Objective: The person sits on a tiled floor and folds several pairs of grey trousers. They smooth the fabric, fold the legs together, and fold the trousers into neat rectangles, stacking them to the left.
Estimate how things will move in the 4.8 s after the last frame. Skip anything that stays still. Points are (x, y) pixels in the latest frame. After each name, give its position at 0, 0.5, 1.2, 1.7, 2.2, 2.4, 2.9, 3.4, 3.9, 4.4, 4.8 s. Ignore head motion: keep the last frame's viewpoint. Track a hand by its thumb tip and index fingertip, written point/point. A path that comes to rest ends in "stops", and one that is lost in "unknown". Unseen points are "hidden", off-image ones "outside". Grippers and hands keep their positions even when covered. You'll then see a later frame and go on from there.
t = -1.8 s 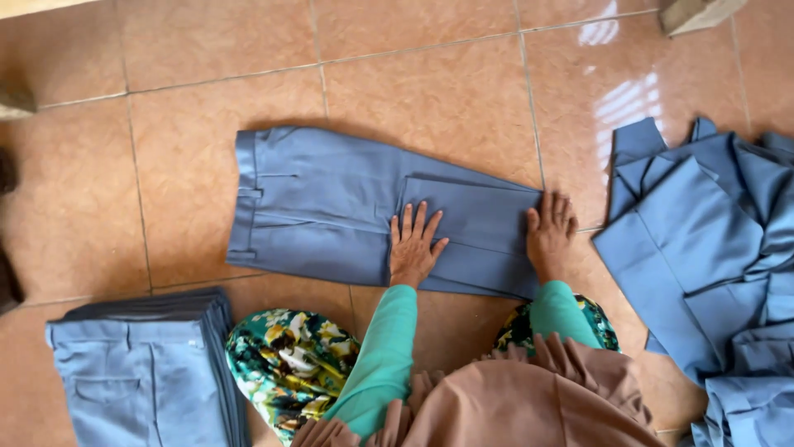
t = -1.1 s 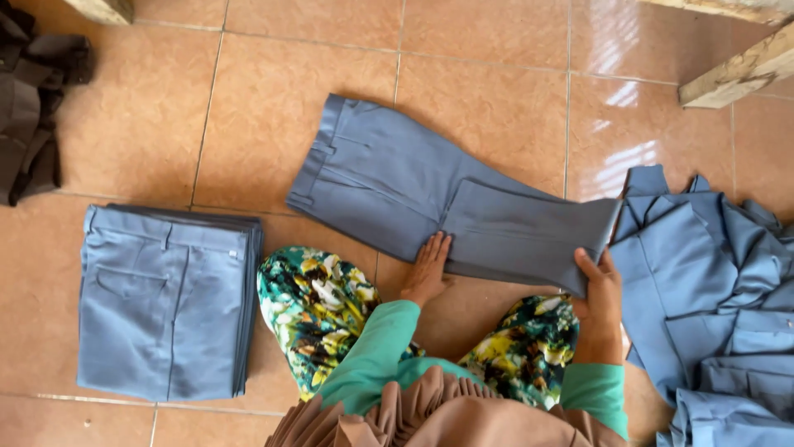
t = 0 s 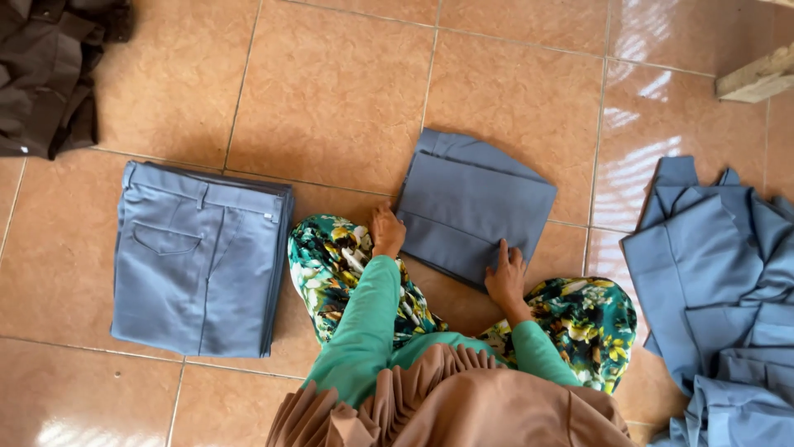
grey-blue trousers: (474, 209) (483, 202) (465, 187) (489, 180) (485, 190) (479, 192) (445, 199) (194, 231) (203, 277) (206, 274) (194, 272)
left hand: (400, 217)/(385, 201) (438, 230)/(409, 227) (490, 189)/(470, 166) (448, 201)/(435, 205) (468, 229)/(438, 230) (464, 237)/(436, 229) (405, 228)/(388, 211) (182, 322)/(151, 302) (197, 352)/(162, 357) (211, 346)/(167, 365) (224, 270)/(186, 258)
right hand: (490, 266)/(506, 237) (485, 282)/(505, 234) (477, 256)/(472, 245) (512, 249)/(510, 236) (493, 264)/(489, 254) (505, 243)/(498, 239) (518, 183)/(527, 187) (276, 144)/(283, 127) (268, 216)/(275, 190) (272, 215)/(278, 190) (243, 239)/(225, 213)

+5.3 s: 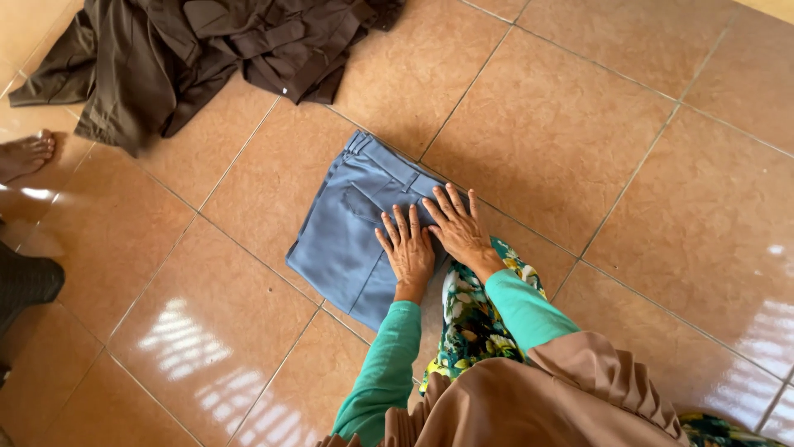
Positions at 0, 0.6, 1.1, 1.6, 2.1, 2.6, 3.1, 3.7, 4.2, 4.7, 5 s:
left hand: (427, 231)/(413, 205) (509, 225)/(510, 196) (616, 267)/(632, 239) (711, 328)/(732, 304) outside outside outside (781, 446)/(784, 419) outside outside/(785, 385) (761, 345)/(727, 317)
right hand: (430, 227)/(424, 198) (519, 227)/(532, 198) (632, 276)/(663, 257) (729, 339)/(769, 330) outside outside outside outside outside outside (758, 433)/outside

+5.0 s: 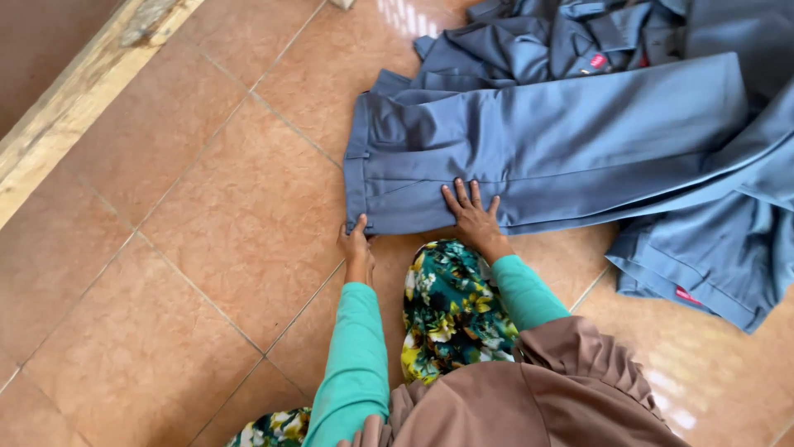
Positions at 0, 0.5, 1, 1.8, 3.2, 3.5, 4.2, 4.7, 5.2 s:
grey-blue trousers: (558, 151) (472, 164) (404, 206) (333, 257) (309, 285) (307, 290) (298, 310) (308, 299) (336, 264)
left hand: (367, 209)/(350, 216) (278, 283)/(267, 295) (215, 380)/(211, 398) (268, 372)/(243, 378) (285, 388)/(281, 385) (294, 376)/(290, 368) (349, 288)/(310, 258) (348, 288)/(322, 265) (397, 260)/(387, 229)
right hand: (441, 229)/(444, 189) (365, 254)/(336, 230) (332, 316)/(297, 305) (343, 334)/(309, 323) (387, 296)/(375, 297) (393, 270)/(380, 261) (426, 195)/(442, 182) (429, 200)/(449, 184) (340, 217)/(334, 179)

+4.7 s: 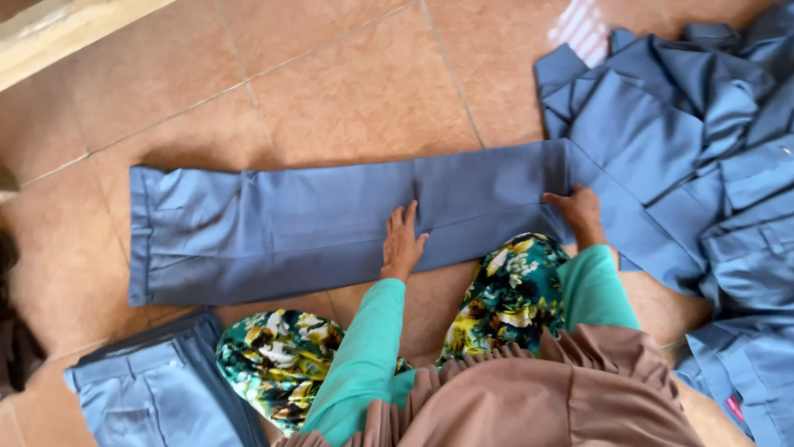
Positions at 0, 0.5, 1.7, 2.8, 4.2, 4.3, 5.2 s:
grey-blue trousers: (354, 226) (374, 212) (332, 219) (338, 240) (325, 284) (311, 299) (359, 228)
left hand: (425, 237)/(412, 202) (485, 234)/(492, 201) (366, 239)/(356, 213) (301, 247)/(315, 250) (321, 320)/(313, 309) (309, 322)/(293, 314) (342, 277)/(329, 276)
right hand: (543, 194)/(566, 188) (533, 169)/(542, 127) (493, 212)/(512, 191) (343, 263)/(348, 233) (425, 292)/(403, 263) (415, 296)/(397, 271) (428, 272)/(439, 247)

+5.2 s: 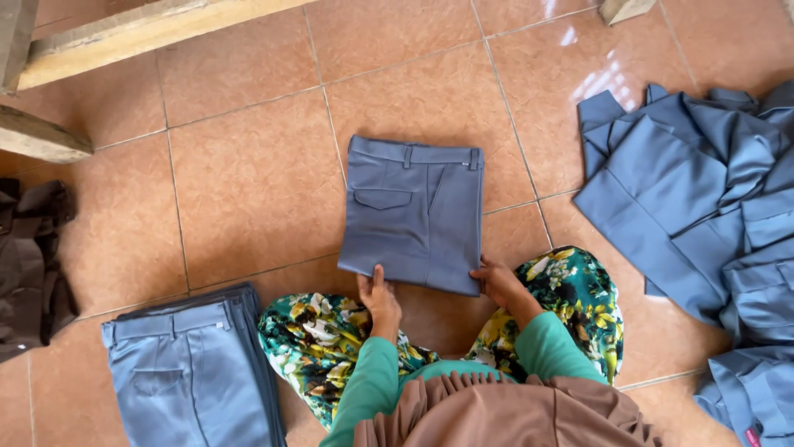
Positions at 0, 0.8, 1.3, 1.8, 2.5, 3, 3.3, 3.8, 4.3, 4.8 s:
grey-blue trousers: (413, 215) (417, 219) (418, 222) (390, 220) (175, 403) (188, 402) (182, 410) stops
left hand: (381, 265)/(366, 266) (405, 278)/(395, 283) (420, 281)/(410, 288) (350, 268)/(345, 264) outside outside outside (206, 373)/(178, 369) (213, 356)/(181, 348) (267, 304)/(239, 289)
right hand: (465, 268)/(474, 250) (477, 186)/(485, 190) (461, 190)/(478, 190) (422, 169)/(430, 152) (211, 330)/(218, 299) (234, 347)/(242, 299) (262, 311)/(254, 284) (205, 367)/(185, 352) (213, 347)/(190, 329) (274, 296)/(257, 273)

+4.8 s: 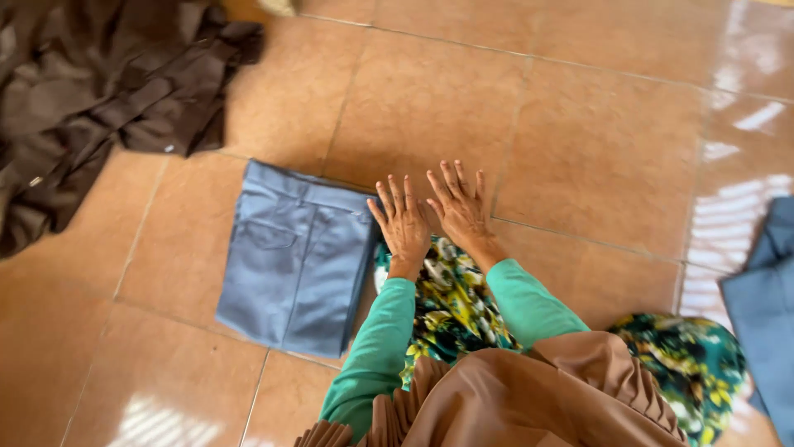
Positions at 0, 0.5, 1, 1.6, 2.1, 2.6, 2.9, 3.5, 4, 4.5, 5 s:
grey-blue trousers: outside outside outside outside outside outside outside outside outside (710, 314) (564, 214)
left hand: (419, 203)/(407, 177) (522, 213)/(522, 184) (696, 282)/(716, 264) (747, 444)/(770, 444) (757, 419)/(753, 385) (780, 283)/(740, 275) (763, 275)/(726, 283) (705, 260)/(704, 260) (692, 270)/(664, 257) (565, 192)/(542, 188) (413, 173)/(398, 172)
right hand: (429, 200)/(430, 172) (536, 213)/(554, 190) (703, 283)/(739, 272) outside outside (774, 333)/outside (780, 323)/(784, 311) (789, 286)/outside (686, 304)/(715, 294) (605, 267)/(621, 224) (532, 262)/(534, 221)

